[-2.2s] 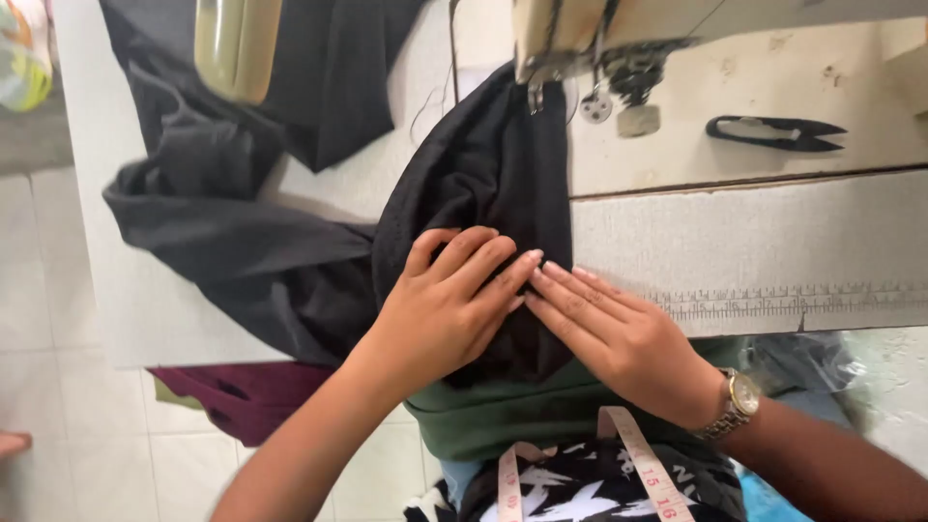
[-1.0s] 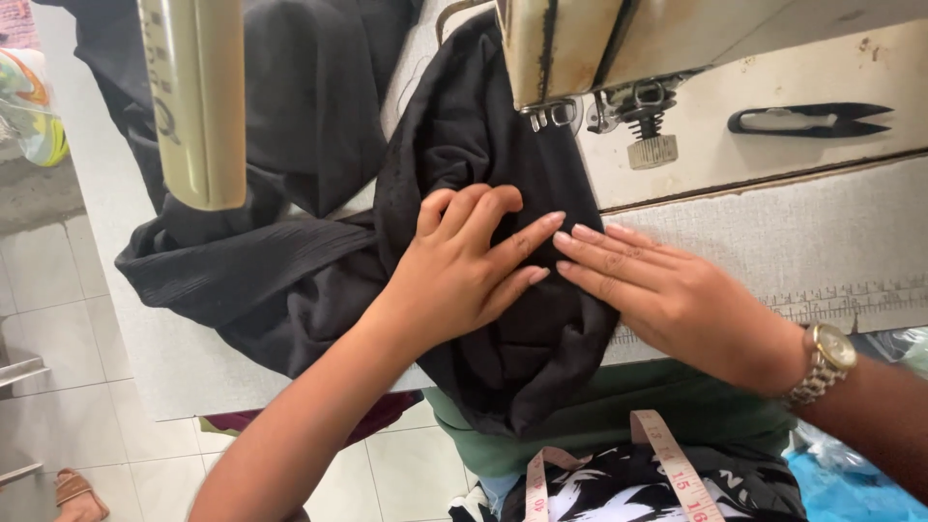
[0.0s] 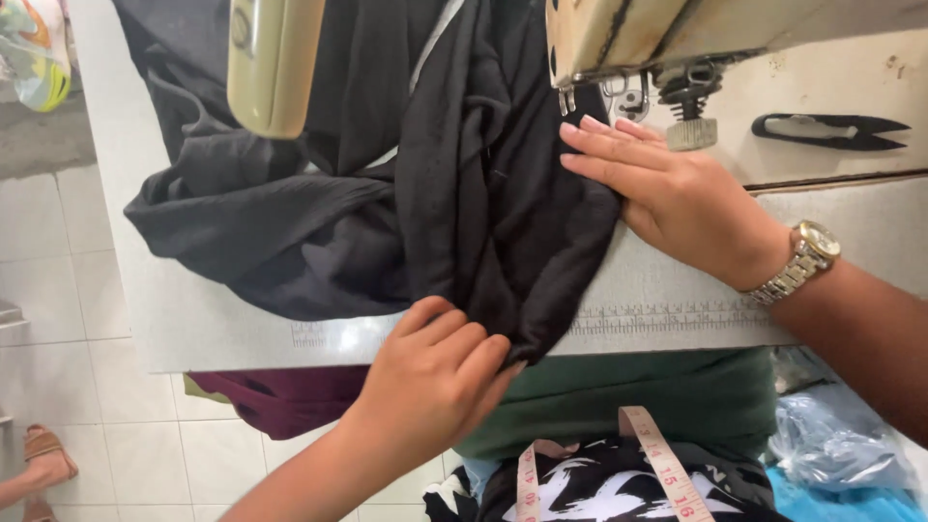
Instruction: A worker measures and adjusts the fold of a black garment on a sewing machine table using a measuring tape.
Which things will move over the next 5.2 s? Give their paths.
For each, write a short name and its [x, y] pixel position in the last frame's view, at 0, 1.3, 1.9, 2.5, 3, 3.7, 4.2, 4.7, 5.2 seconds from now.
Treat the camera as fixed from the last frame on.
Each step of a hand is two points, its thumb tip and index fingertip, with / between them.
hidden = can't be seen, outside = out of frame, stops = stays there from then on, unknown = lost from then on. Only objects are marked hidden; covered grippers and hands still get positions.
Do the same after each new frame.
black garment: [392, 174] [425, 213] [418, 173] [407, 156] [393, 138] [375, 127] [396, 167] [406, 163] [403, 159]
left hand: [525, 358]/[489, 359] [645, 429]/[583, 373] [603, 367]/[602, 281] [580, 328]/[586, 249] [574, 255]/[579, 183] [520, 218]/[485, 198] [575, 331]/[580, 375] [620, 327]/[588, 237] [601, 317]/[588, 218]
right hand: [629, 175]/[564, 160] [620, 374]/[591, 350] [604, 366]/[582, 340] [599, 339]/[574, 314] [595, 277]/[574, 255] [599, 189]/[562, 166] [609, 257]/[580, 247] [615, 288]/[591, 260] [608, 283]/[591, 264]

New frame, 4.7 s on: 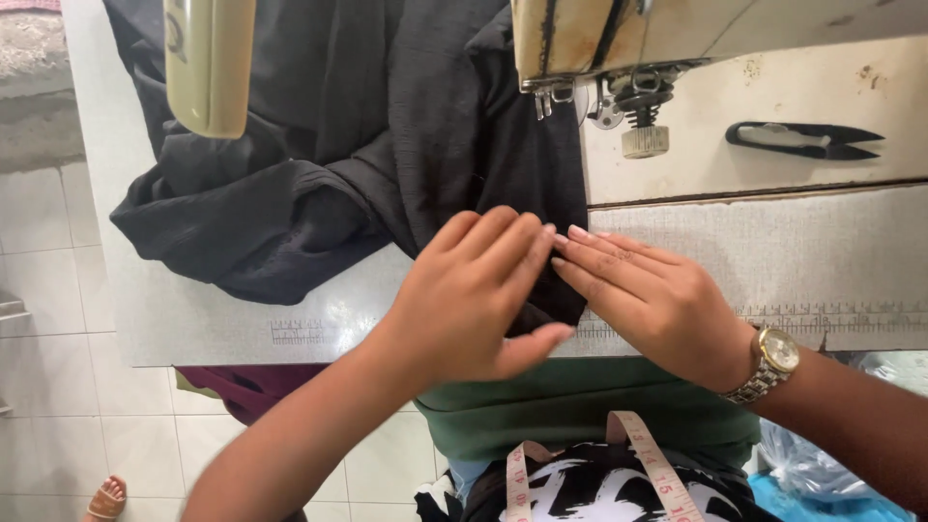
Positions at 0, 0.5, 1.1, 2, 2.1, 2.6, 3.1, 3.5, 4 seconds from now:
black garment: [370, 160] [370, 155] [373, 139] [356, 136] [355, 136] [351, 132] [345, 125] stops
left hand: [575, 326]/[549, 236] [561, 316]/[552, 218] [546, 297]/[544, 203] [531, 246]/[528, 161] [532, 245]/[530, 161] [532, 232]/[527, 149] [531, 213]/[527, 129] [531, 205]/[526, 123] [527, 194]/[521, 116]
right hand: [578, 288]/[555, 259] [573, 283]/[555, 263] [570, 268]/[552, 247] [567, 236]/[548, 207] [568, 236]/[549, 206] [552, 250]/[542, 195] [546, 251]/[542, 181] [545, 244]/[543, 176] [545, 242]/[544, 161]

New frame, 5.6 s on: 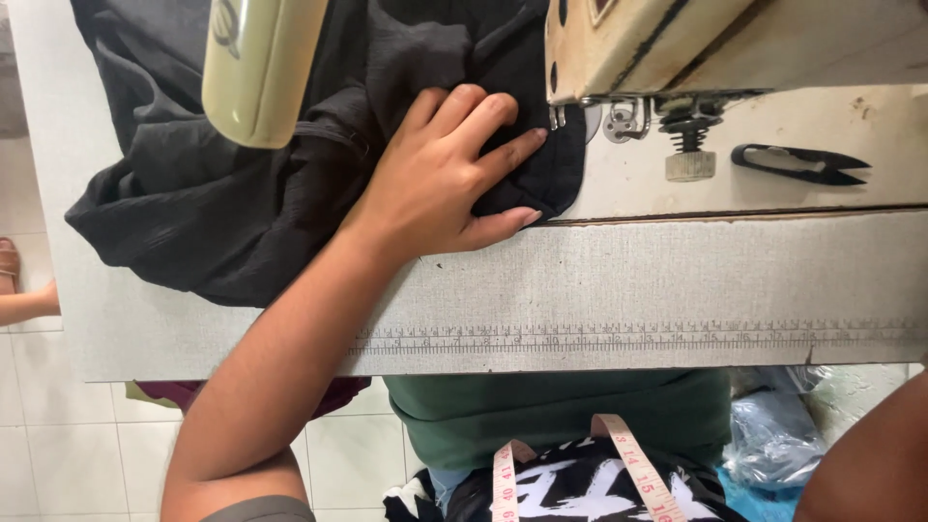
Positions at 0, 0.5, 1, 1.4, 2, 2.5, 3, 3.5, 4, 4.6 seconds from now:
black garment: [334, 138] [331, 125] [321, 132] [345, 249] [343, 225] stops
black thread snips: [799, 164] [799, 164] [799, 164] [799, 164] [620, 348] [478, 229] [537, 250] [558, 243] stops
left hand: [541, 210]/[539, 131] [528, 167]/[535, 120] [444, 260]/[461, 224] [498, 426]/[501, 376] [439, 258]/[404, 217] [481, 245]/[496, 226] [546, 264]/[548, 234] [557, 250]/[553, 253] [550, 258]/[539, 254] [557, 262]/[552, 255]

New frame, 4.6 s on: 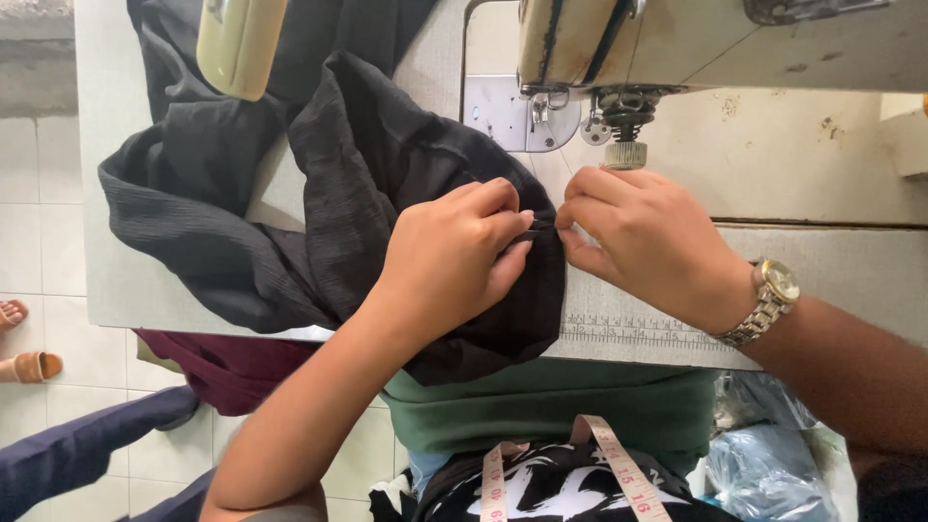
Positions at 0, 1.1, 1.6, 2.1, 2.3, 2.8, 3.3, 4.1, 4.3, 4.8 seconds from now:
black garment: [345, 196] [345, 196] [345, 196] [345, 196] [353, 202] [343, 212] [328, 213] [326, 215] [326, 215] [314, 211]
black thread snips: [528, 228] [530, 229] [539, 234] [533, 238] [485, 371] [230, 180] [499, 239] [510, 232] [518, 231] [440, 206]
left hand: [524, 238]/[520, 231] [526, 239]/[518, 238] [539, 238]/[540, 235] [536, 263]/[520, 254] [484, 420]/[479, 344] [283, 196]/[243, 168] [507, 252]/[505, 223] [511, 233]/[516, 221] [522, 232]/[523, 221] [455, 208]/[455, 182]
right hand: [563, 232]/[570, 228] [566, 236]/[573, 232] [567, 230]/[570, 225] [632, 165]/[638, 165] [630, 213]/[577, 185] [551, 277]/[515, 220] [561, 229]/[553, 218] [563, 208]/[559, 206] [563, 204]/[558, 201] [520, 264]/[495, 226]

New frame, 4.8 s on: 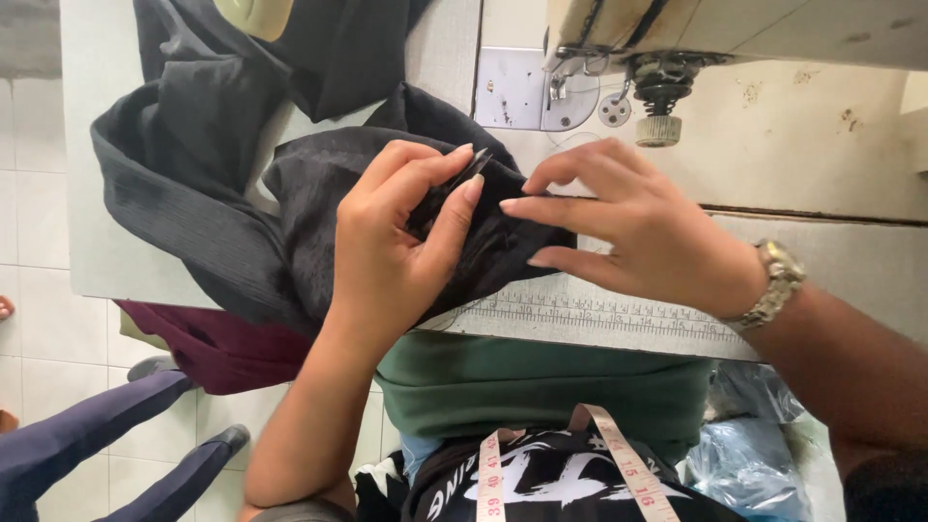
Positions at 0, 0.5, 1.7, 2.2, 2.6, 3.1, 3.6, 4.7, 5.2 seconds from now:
black garment: [322, 181] [327, 185] [323, 202] [318, 192] [308, 187] [316, 183] [316, 183] [316, 183] [280, 167]
black thread snips: [458, 180] [506, 221] [371, 274] [441, 200] [419, 206] [505, 236] [520, 221] [557, 201] [683, 93]
left hand: [473, 183]/[473, 156] [503, 232]/[503, 211] [396, 293]/[356, 259] [433, 237]/[419, 186] [412, 223]/[399, 186] [489, 252]/[488, 221] [505, 241]/[507, 226] [558, 223]/[555, 214] [429, 271]/[411, 214]
right hand: [534, 246]/[511, 205] [542, 202]/[536, 203] [684, 244]/[687, 238] [492, 201]/[494, 199] [528, 203]/[525, 197] [549, 204]/[547, 203] [610, 194]/[599, 199] [678, 211]/[669, 210] [778, 264]/[817, 208]

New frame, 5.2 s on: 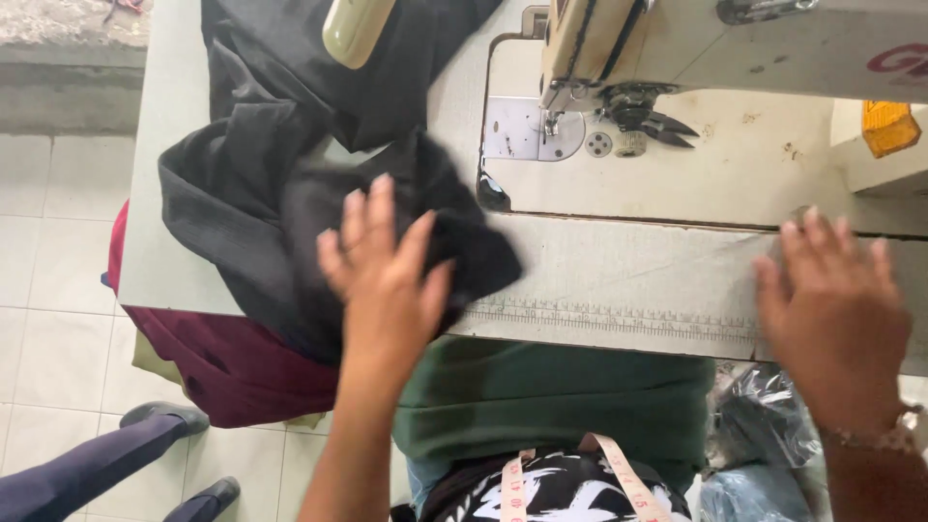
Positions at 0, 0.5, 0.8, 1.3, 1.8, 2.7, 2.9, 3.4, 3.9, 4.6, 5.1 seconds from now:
black garment: [326, 181] [269, 142] [261, 135] [261, 135] [260, 147] [465, 176] [456, 181] [460, 220] [435, 232] [411, 211] [443, 174]
pink measuring tape: [629, 477] [629, 477] [629, 477] [629, 477] [629, 477] [602, 492] [634, 476] outside [739, 459] [506, 424] [519, 379]
left hand: [447, 273]/[433, 222] [237, 360]/[245, 316] [287, 277]/[303, 240] [249, 233]/[142, 201] [248, 333]/[205, 310] [297, 182]/[242, 157] [312, 233]/[289, 221] [332, 258]/[350, 262] [194, 308]/[200, 297] [215, 138]/[218, 151] [381, 250]/[407, 226]
right hand: [748, 263]/[773, 215] [629, 129]/[586, 122] [573, 165]/[571, 163] [546, 201]/[548, 196] [376, 127]/[357, 81] [571, 440]/[582, 489] [600, 432]/[591, 416] [828, 420]/[835, 402] [865, 396]/[841, 397] [477, 288]/[462, 289] [509, 252]/[485, 248]

